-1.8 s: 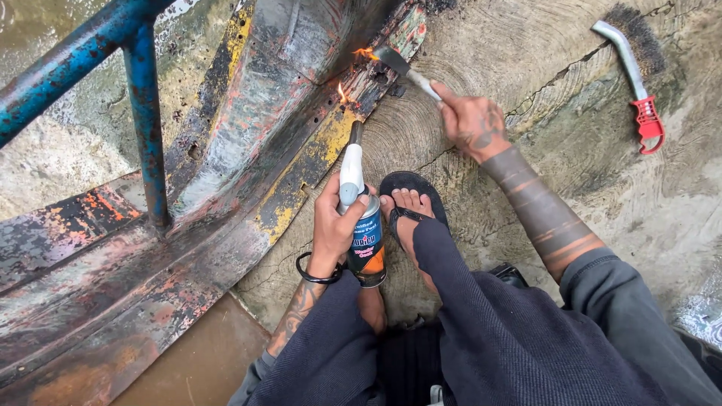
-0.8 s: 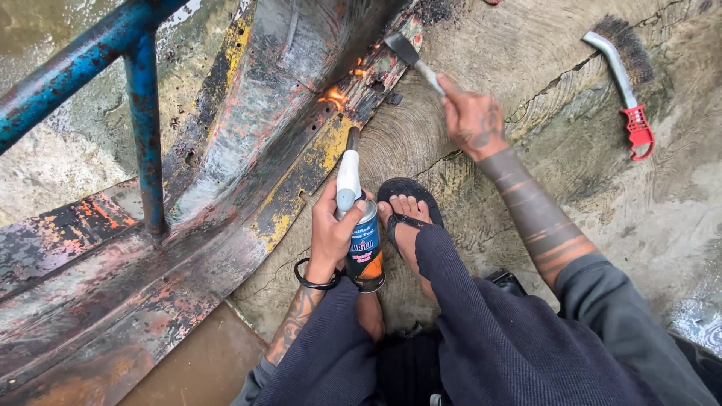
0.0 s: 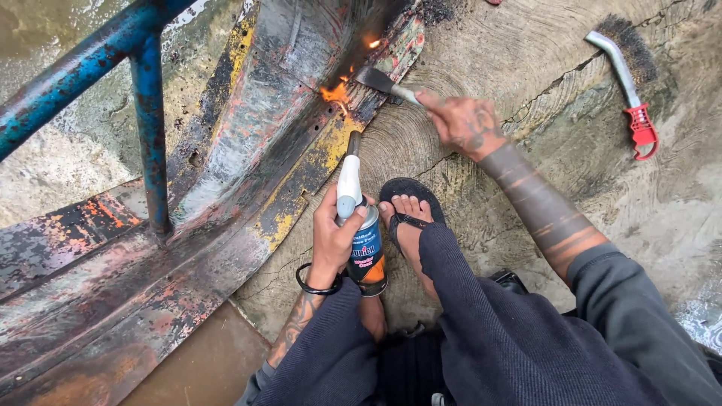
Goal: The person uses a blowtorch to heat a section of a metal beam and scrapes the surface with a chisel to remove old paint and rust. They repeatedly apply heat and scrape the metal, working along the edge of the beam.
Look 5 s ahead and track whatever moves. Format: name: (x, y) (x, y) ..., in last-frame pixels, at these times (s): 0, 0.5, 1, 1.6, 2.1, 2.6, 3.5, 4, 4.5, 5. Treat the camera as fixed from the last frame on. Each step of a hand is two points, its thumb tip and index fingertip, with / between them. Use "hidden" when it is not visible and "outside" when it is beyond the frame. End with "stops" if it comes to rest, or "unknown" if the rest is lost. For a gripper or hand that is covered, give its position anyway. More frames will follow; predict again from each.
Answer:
metal chisel scraper with pale handle: (396, 90) (432, 72) (441, 69) (423, 78) (402, 109) (398, 131) (402, 124) (397, 123) (395, 134) (389, 146)
right hand: (427, 110)/(416, 96) (462, 106)/(456, 88) (473, 101)/(467, 82) (454, 109)/(447, 91) (435, 137)/(427, 120) (431, 158)/(425, 143) (434, 153)/(428, 137) (431, 149)/(421, 132) (429, 161)/(420, 144) (426, 171)/(416, 155)

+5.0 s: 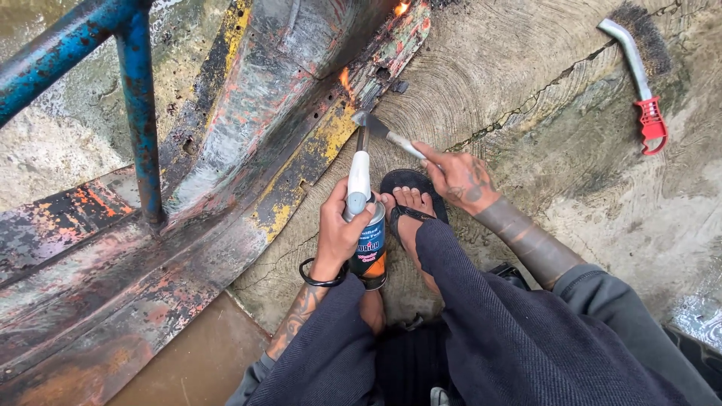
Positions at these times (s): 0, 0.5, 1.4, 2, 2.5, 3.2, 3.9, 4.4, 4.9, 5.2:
butane blowtorch with blue canister: (365, 221) (367, 222) (373, 215) (379, 214) (379, 215) (375, 218) (357, 219) (331, 237) (308, 238) (306, 239)
metal chisel scraper with pale handle: (391, 136) (399, 133) (413, 122) (409, 123) (417, 118) (407, 106) (383, 127) (375, 136) (371, 144) (372, 145)
left hand: (371, 206)/(367, 180) (370, 209)/(367, 183) (380, 201)/(376, 173) (390, 200)/(385, 171) (388, 201)/(383, 169) (382, 206)/(377, 176) (363, 203)/(359, 177) (335, 219)/(334, 199) (315, 223)/(316, 203) (316, 225)/(319, 206)
right hand: (429, 163)/(418, 146) (434, 163)/(425, 148) (451, 155)/(441, 139) (448, 151)/(436, 131) (452, 150)/(442, 133) (441, 136)/(433, 118) (422, 150)/(412, 133) (410, 163)/(405, 151) (406, 170)/(396, 151) (404, 176)/(394, 153)

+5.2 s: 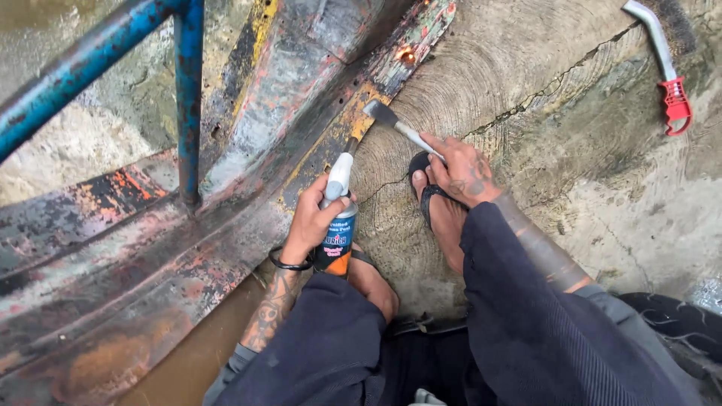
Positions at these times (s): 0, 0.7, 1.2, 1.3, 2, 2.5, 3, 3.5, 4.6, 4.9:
butane blowtorch with blue canister: (337, 214) (327, 220) (329, 239) (327, 235) (347, 235) (352, 241) (348, 237) (344, 237) (354, 236) (352, 236)
metal chisel scraper with pale handle: (400, 126) (384, 155) (377, 168) (383, 152) (376, 160) (367, 172) (369, 161) (387, 138) (390, 126) (396, 117)
left hand: (349, 200)/(350, 184) (339, 195)/(339, 185) (338, 222)/(339, 207) (336, 217)/(337, 200) (350, 224)/(352, 207) (357, 235)/(356, 206) (352, 232)/(351, 206) (350, 232)/(349, 206) (359, 234)/(360, 201) (358, 234)/(358, 203)
right hand: (432, 157)/(422, 135) (412, 182)/(404, 165) (404, 200)/(397, 178) (407, 185)/(403, 165) (402, 192)/(397, 171) (394, 196)/(388, 180) (400, 187)/(393, 172) (415, 170)/(410, 154) (418, 157)/(411, 142) (423, 147)/(420, 134)

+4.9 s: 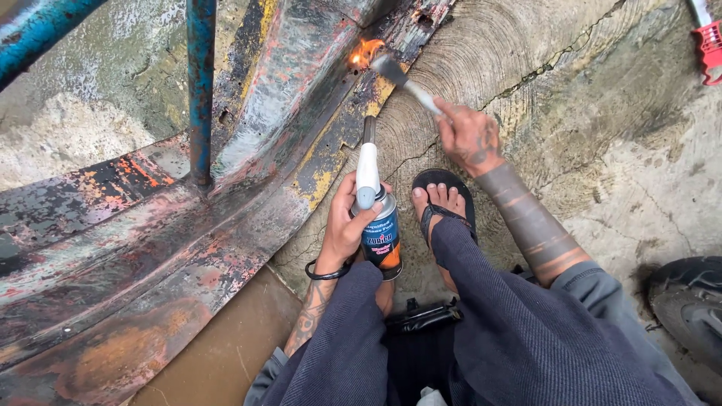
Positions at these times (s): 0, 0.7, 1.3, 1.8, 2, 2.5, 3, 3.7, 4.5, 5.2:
butane blowtorch with blue canister: (376, 211) (372, 207) (367, 202) (372, 195) (377, 190) (370, 176) (372, 177) (364, 180) stops
metal chisel scraper with pale handle: (410, 86) (377, 103) (385, 98) (388, 94) (400, 82) (408, 81) (401, 77) (446, 74) (383, 109) (391, 84)
left hand: (383, 206)/(379, 176) (378, 204)/(375, 175) (372, 201)/(369, 172) (377, 190)/(373, 163) (384, 184)/(379, 159) (374, 163)/(368, 141) (377, 165)/(372, 144) (363, 175)/(366, 149) (361, 175)/(366, 150) (366, 169)/(370, 147)
right hand: (441, 115)/(435, 102) (408, 121)/(402, 109) (422, 121)/(413, 111) (425, 114)/(416, 104) (434, 104)/(427, 91) (438, 107)/(434, 95) (432, 103)/(428, 92) (474, 108)/(471, 92) (417, 137)/(409, 124) (424, 109)/(412, 92)

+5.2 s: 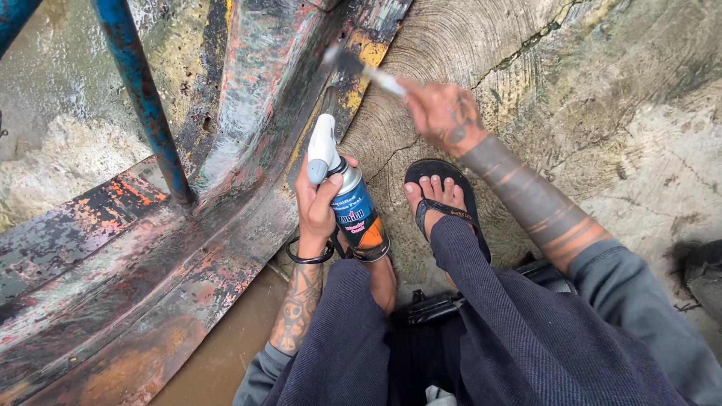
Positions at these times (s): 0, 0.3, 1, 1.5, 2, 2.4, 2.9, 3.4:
butane blowtorch with blue canister: (344, 192) (345, 190) (352, 189) (353, 186) (388, 158) (409, 145) (421, 128) (421, 121)
metal chisel scraper with pale handle: (369, 72) (383, 48) (388, 37) (393, 34) (408, 7) (408, 10) outside outside
left hand: (340, 179)/(346, 153) (340, 177)/(334, 142) (348, 176)/(348, 145) (352, 174)/(351, 147) (398, 153)/(387, 111) (422, 138)/(399, 92) (429, 115)/(415, 78) (432, 109)/(413, 67)
right hand: (408, 98)/(394, 77) (426, 106)/(410, 60) (431, 59)/(423, 41) (425, 71)/(429, 39) (457, 29)/(446, 14) (460, 33)/(448, 15) (474, 3)/outside (468, 13)/outside

